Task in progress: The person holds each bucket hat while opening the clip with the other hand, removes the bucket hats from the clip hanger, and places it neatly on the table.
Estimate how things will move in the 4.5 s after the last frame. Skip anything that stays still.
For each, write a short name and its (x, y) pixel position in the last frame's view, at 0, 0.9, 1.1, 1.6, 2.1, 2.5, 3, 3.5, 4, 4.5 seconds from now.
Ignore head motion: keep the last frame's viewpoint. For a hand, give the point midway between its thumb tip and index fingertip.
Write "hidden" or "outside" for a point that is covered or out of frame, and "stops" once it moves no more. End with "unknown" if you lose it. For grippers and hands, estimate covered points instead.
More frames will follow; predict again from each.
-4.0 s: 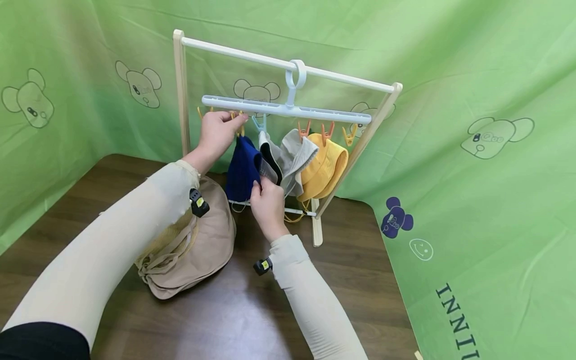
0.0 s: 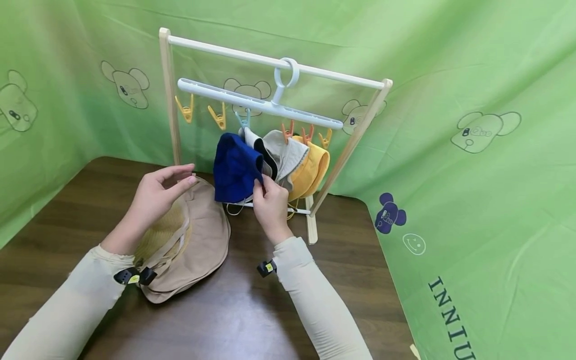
blue bucket hat: (236, 169) (226, 173) (223, 176) (214, 185) (204, 202) (198, 219) (193, 233) (193, 238) (194, 242) (195, 244)
left hand: (210, 173) (199, 176) (197, 175) (191, 172) (181, 166) (177, 165) (182, 169) (188, 174) stops
right hand: (271, 180) (264, 187) (261, 189) (256, 199) (249, 208) (244, 218) (233, 233) (232, 241) (232, 247) (235, 254)

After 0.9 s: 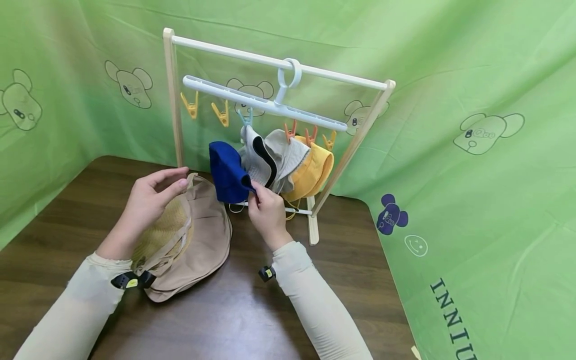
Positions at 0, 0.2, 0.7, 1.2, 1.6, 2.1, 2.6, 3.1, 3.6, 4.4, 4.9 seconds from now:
blue bucket hat: (229, 173) (225, 175) (216, 184) (206, 202) (200, 218) (195, 232) (195, 237) (196, 241) stops
left hand: (202, 176) (199, 175) (193, 171) (183, 166) (180, 165) (184, 168) (191, 173) (192, 174) (193, 176) (198, 180) (202, 181)
right hand: (266, 186) (263, 189) (258, 199) (251, 208) (246, 218) (234, 233) (234, 241) (234, 247) (236, 254) (242, 257) (244, 250)

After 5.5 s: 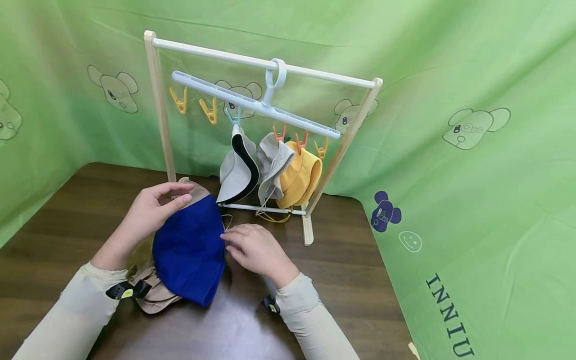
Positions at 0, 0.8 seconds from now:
left hand: (208, 191) (223, 156)

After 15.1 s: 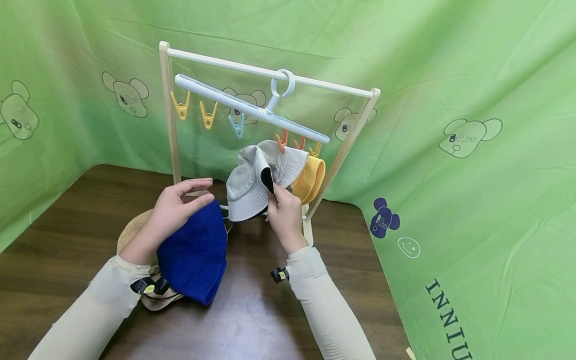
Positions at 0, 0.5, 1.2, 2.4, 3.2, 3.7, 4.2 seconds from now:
white bucket hat with black lining: (248, 185) (250, 187) (247, 193) (241, 202) (232, 220) (227, 233) (223, 243)
left hand: (228, 189) (229, 193) (215, 185) (208, 183) stops
right hand: (282, 190) (282, 189) (279, 195) (280, 209) (278, 223) (271, 232) (263, 243)

